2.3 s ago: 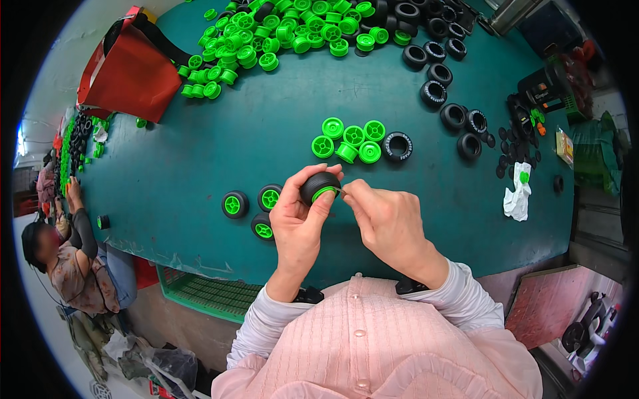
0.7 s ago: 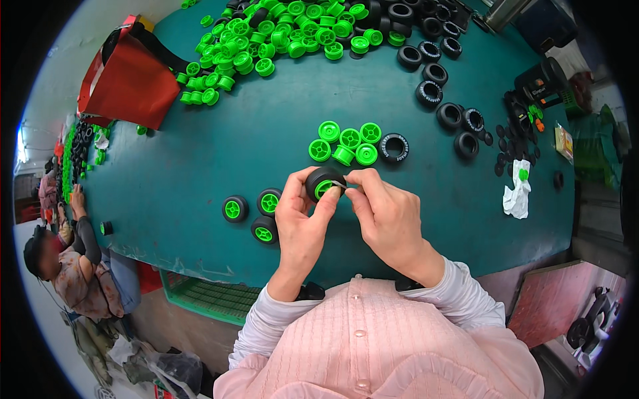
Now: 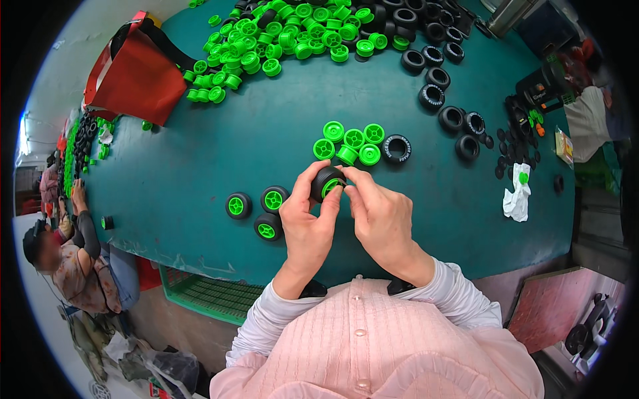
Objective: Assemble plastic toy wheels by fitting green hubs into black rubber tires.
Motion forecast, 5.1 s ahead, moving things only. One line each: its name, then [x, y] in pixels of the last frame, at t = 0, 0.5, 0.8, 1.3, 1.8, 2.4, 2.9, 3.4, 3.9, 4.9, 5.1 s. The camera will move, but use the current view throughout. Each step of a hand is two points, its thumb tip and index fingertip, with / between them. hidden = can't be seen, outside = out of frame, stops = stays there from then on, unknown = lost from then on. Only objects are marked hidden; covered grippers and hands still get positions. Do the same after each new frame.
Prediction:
black toy wheel with green hub: [329, 185] [329, 186] [328, 188] [329, 185] [331, 185] [327, 184] [323, 182] [319, 183] [333, 191] [338, 202] [339, 201]
small yellow-handled screwdriver: [342, 184] [340, 184] [341, 184] [343, 185] [345, 185] [336, 194] [346, 191] [357, 188] [367, 186] [375, 196] [378, 207]
left hand: [338, 189]/[326, 162] [340, 190]/[333, 159] [340, 193]/[336, 167] [340, 189]/[334, 164] [341, 189]/[334, 159] [335, 186]/[330, 163] [332, 187]/[320, 161] [328, 183]/[323, 159] [320, 186]/[326, 163] [366, 229]/[341, 172] [335, 204]/[334, 185]
right hand: [350, 191]/[346, 169] [351, 189]/[345, 165] [350, 198]/[342, 170] [349, 195]/[347, 167] [356, 195]/[349, 164] [349, 204]/[342, 174] [344, 186]/[341, 165] [343, 197]/[342, 174] [346, 186]/[344, 179] [350, 195]/[347, 193] [344, 207]/[347, 193]

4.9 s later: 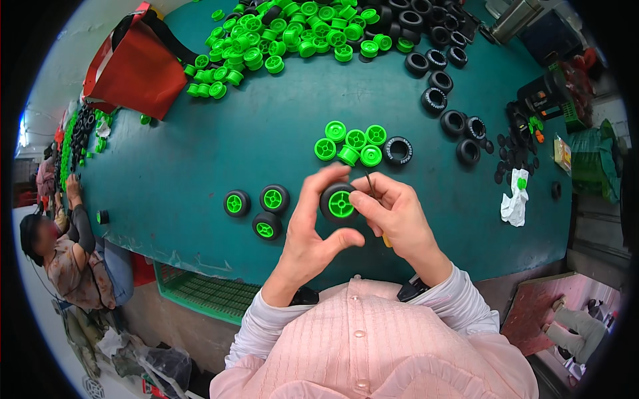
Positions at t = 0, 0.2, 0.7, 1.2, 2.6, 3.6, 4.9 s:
black toy wheel with green hub: [339, 202] [341, 202] [346, 193] [332, 189] [340, 201] [265, 195] [214, 230]
black rubber tire with white lettering: [397, 151] [397, 151] [397, 151] [397, 151] [397, 151] [397, 150] [357, 195]
small yellow-handled screwdriver: [377, 198] [380, 209] [377, 190] hidden [380, 211] hidden hidden
left hand: [368, 230]/[344, 172] [336, 204]/[336, 185] [339, 201]/[338, 181] [344, 212]/[320, 163] [339, 204]/[335, 180] [241, 192]/[271, 167] [332, 215]/[320, 187]
right hand: [352, 196]/[349, 193] [345, 207]/[349, 194] [353, 193]/[351, 188] [360, 190]/[357, 177] [351, 212]/[351, 191] [395, 174]/[400, 161] [374, 182]/[394, 154]

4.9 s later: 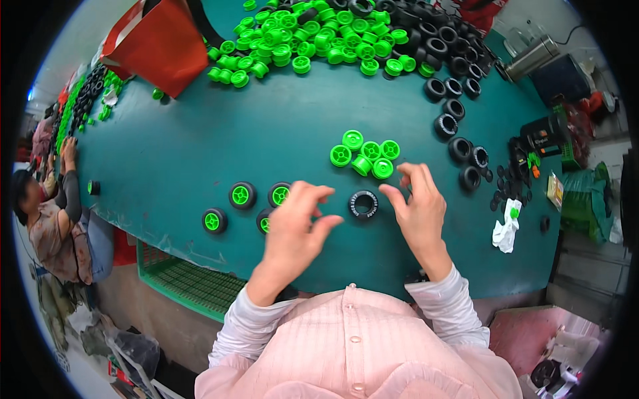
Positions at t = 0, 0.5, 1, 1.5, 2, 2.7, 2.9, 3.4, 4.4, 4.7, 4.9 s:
black rubber tire with white lettering: [363, 204] [349, 199] [344, 196] [341, 200] [342, 201] [328, 198] [339, 202] [342, 203] [344, 201] [342, 195] [341, 202]
green plastic hub: [382, 169] [391, 179] [374, 196] [359, 204] [359, 207] [338, 201] [349, 207] [354, 210] [347, 210] [346, 195] [342, 206]
green plastic hub: [361, 166] [361, 166] [361, 166] [361, 166] [361, 166] [387, 184] [388, 183] [392, 180] stops
left hand: [335, 221]/[329, 192] [359, 213]/[345, 175] [331, 191]/[347, 177] [328, 194]/[345, 183] [352, 211]/[354, 187] [331, 198]/[341, 185] [342, 206]/[348, 189] [354, 215]/[352, 187] [351, 213]/[347, 183] [342, 203]/[337, 176] [345, 207]/[339, 179]
right hand: [378, 195]/[401, 171] [386, 192]/[399, 176] [369, 211]/[376, 186] [359, 219]/[365, 193] [358, 222]/[362, 194] [384, 189]/[395, 167] [361, 216]/[363, 182] [352, 219]/[354, 189] [361, 222]/[362, 192] [352, 222]/[356, 203] [357, 206]/[358, 180]

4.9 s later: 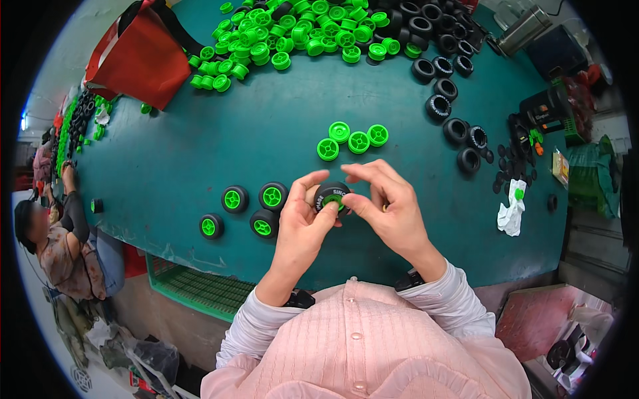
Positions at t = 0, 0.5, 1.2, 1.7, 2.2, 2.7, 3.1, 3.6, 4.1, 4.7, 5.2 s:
black rubber tire with white lettering: [332, 198] [337, 199] [334, 196] [334, 191] [331, 186] [342, 195] [342, 192] [341, 193] [339, 191] [342, 193] [348, 194]
green plastic hub: [332, 202] [335, 205] [337, 200] [335, 193] [329, 189] [344, 203] [345, 196] [342, 195] [340, 195] [345, 197] [349, 198]
left hand: [337, 202]/[330, 173] [341, 209]/[338, 191] [331, 197]/[333, 183] [333, 193]/[332, 177] [330, 186]/[328, 169] [340, 197]/[340, 178] [342, 194]/[341, 178] [345, 197]/[341, 183] [337, 188]/[337, 175] [340, 187]/[342, 182] [354, 199]/[351, 183]
right hand: [349, 200]/[349, 173] [340, 198]/[344, 188] [342, 191]/[347, 180] [334, 199]/[346, 184] [342, 194]/[347, 179] [349, 196]/[351, 184] [350, 195]/[353, 187] [349, 197]/[354, 189] [351, 197]/[356, 194] [353, 196]/[358, 197] [357, 192]/[363, 190]

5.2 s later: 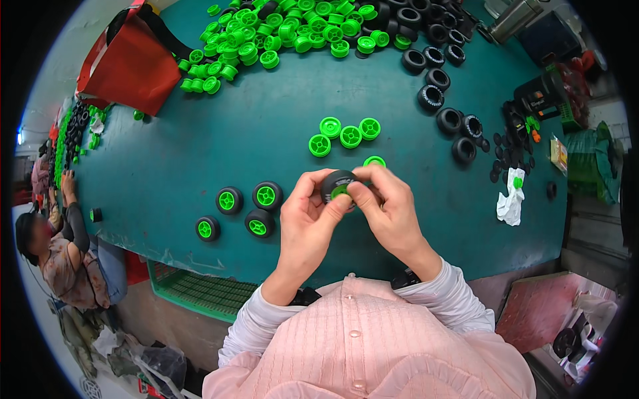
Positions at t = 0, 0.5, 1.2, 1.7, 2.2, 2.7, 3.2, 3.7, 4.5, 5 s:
black rubber tire with white lettering: [339, 189] [330, 187] [333, 183] [340, 187] [341, 200] [338, 194] [367, 191] [346, 180] [342, 185] [347, 187]
green plastic hub: [340, 193] hidden hidden [335, 193] [341, 203] [339, 197] [360, 202] hidden hidden hidden
left hand: [345, 194]/[342, 178] [340, 194]/[336, 180] [341, 184]/[343, 168] [329, 178]/[344, 172] [328, 191]/[335, 183] [331, 190]/[336, 179] [366, 192]/[370, 179] [342, 187]/[347, 175] [337, 190]/[342, 175] [336, 191]/[342, 180]
right hand: [348, 186]/[355, 184] [337, 189]/[348, 184] [336, 181]/[351, 177] [342, 179]/[346, 172] [351, 199]/[352, 190] [350, 190]/[349, 182] [369, 195]/[384, 186] [349, 189]/[362, 184] [349, 188]/[360, 186] [339, 194]/[346, 181]

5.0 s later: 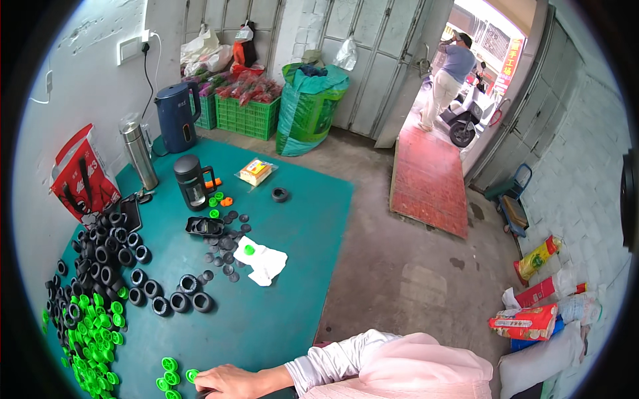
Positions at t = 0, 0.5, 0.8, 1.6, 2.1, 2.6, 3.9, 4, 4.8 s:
black rubber tire with white lettering: [206, 394] [204, 397] [204, 398] outside outside outside stops
small yellow-handled screwdriver: hidden hidden hidden hidden [211, 376] [187, 382] outside stops
left hand: outside/[202, 394] outside/[200, 394] outside/[199, 395] outside/[203, 398] outside outside stops
right hand: outside/[202, 392] [207, 397]/[210, 388] outside/[209, 389] [207, 397]/[200, 390] outside [187, 387]/[182, 380] outside outside/[199, 398] outside/[182, 396]

